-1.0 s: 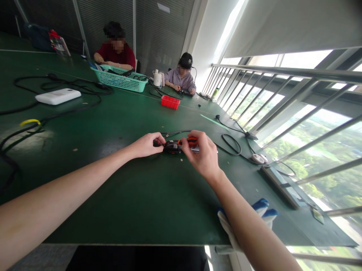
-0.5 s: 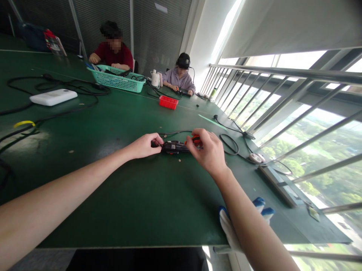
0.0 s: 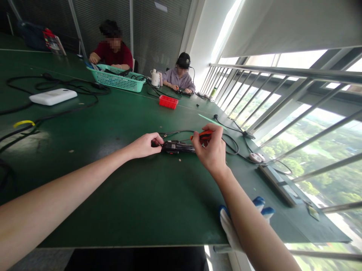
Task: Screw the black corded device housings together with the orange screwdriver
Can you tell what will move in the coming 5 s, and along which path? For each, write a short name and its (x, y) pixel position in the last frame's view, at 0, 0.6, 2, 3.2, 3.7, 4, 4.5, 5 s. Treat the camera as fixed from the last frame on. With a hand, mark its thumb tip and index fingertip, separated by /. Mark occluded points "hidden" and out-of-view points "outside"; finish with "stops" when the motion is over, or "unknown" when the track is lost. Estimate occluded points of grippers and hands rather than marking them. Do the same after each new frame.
orange screwdriver: (204, 135) (201, 136) (186, 144) (188, 144) (193, 142) (197, 141) (199, 137) (194, 137)
right hand: (194, 136)/(201, 131) (192, 139)/(198, 132) (180, 145)/(185, 139) (183, 144)/(186, 140) (189, 140)/(191, 140) (192, 139)/(194, 139) (191, 138)/(196, 132) (189, 141)/(192, 133)

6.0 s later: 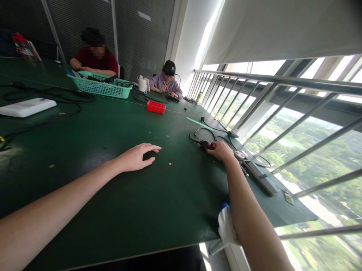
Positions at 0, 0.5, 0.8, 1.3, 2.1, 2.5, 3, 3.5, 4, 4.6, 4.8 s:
orange screwdriver: (214, 145) (214, 145) (212, 146) (213, 145) (212, 145) (213, 144) (221, 127) (218, 130) (218, 131) (228, 131) (231, 131)
right hand: (207, 150)/(211, 148) (207, 151)/(210, 147) (208, 153)/(209, 146) (209, 151)/(209, 145) (208, 152)/(210, 146) (208, 152)/(210, 146) (216, 129)/(217, 125) (211, 130)/(215, 130) (214, 131)/(219, 130) (225, 131)/(228, 129) (227, 133)/(232, 130)

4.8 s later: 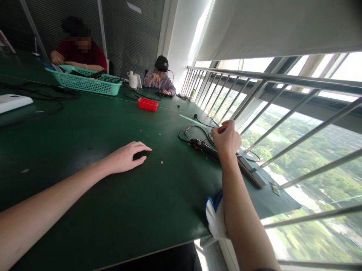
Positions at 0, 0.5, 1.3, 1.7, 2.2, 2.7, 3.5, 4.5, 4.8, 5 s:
orange screwdriver: (222, 128) (234, 124) (207, 140) (168, 155) (166, 156) (199, 138) (201, 144) (211, 140) (209, 144) (211, 142)
black housing half: hidden hidden (200, 141) (160, 151) (155, 158) (181, 154) (181, 154) (207, 139) (202, 145) (204, 142)
left hand: (147, 158)/(152, 153) (147, 158)/(151, 152) (147, 159)/(152, 153) (150, 165)/(150, 145) (149, 166)/(149, 150) (152, 163)/(147, 164) (151, 169)/(153, 149) (149, 158)/(154, 149) stops
right hand: (218, 130)/(223, 127) (229, 121)/(230, 119) (200, 147)/(206, 144) (163, 156)/(163, 155) (157, 167)/(158, 155) (193, 140)/(197, 141) (201, 144)/(203, 144) (205, 148)/(209, 139) (203, 151)/(206, 144) (206, 149)/(208, 143)

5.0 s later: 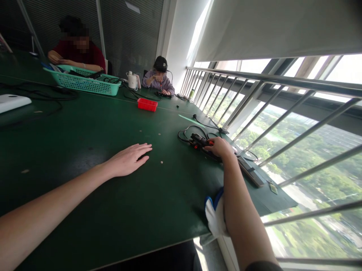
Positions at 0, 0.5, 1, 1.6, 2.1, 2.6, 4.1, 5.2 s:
orange screwdriver: (210, 142) (207, 145) (168, 151) (164, 155) (150, 162) (147, 167) (156, 159) (165, 150)
black corded device: (208, 150) (205, 148) (161, 148) (156, 150) (160, 150) (161, 150) (157, 148) (154, 150)
left hand: (150, 159)/(153, 149) (151, 162)/(156, 153) (150, 149)/(153, 142) (145, 156)/(153, 143) (143, 157)/(154, 144) (146, 154)/(153, 143) (147, 152)/(150, 142) (146, 145)/(147, 143)
right hand: (206, 149)/(208, 143) (206, 149)/(204, 146) (166, 151)/(161, 143) (162, 154)/(156, 146) (152, 161)/(148, 160) (147, 166)/(143, 163) (154, 157)/(150, 154) (163, 149)/(157, 145)

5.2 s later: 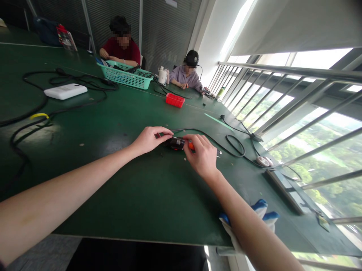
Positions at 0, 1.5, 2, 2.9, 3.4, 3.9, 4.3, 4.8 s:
orange screwdriver: (191, 145) (197, 144) (192, 143) (174, 156) (189, 144) (189, 142) (205, 131) (192, 141)
black corded device: (180, 144) (180, 145) (178, 146) (188, 147) (181, 145) (181, 145) (184, 146) (180, 147)
left hand: (173, 138)/(174, 136) (168, 145)/(169, 141) (168, 145)/(169, 141) (170, 142)/(169, 139) (170, 142)/(170, 140) (170, 144)/(171, 141) (169, 148)/(172, 141) (171, 151)/(173, 141)
right hand: (189, 144)/(184, 140) (187, 144)/(197, 140) (183, 143)/(191, 139) (164, 159)/(166, 153) (184, 144)/(180, 139) (184, 142)/(182, 141) (200, 137)/(199, 127) (184, 143)/(189, 135)

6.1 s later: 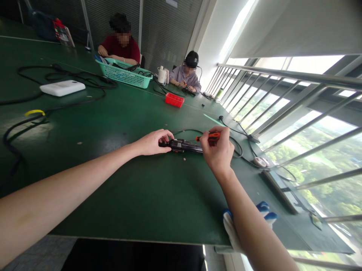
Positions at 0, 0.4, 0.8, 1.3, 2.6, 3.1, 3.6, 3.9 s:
orange screwdriver: (212, 136) (206, 137) (191, 142) (192, 141) (207, 136) (207, 137) (211, 135) (194, 141)
right hand: (205, 134)/(210, 133) (199, 137)/(207, 131) (182, 143)/(189, 139) (183, 145)/(190, 136) (198, 137)/(206, 132) (199, 137)/(206, 133) (199, 138)/(210, 131) (185, 143)/(192, 138)

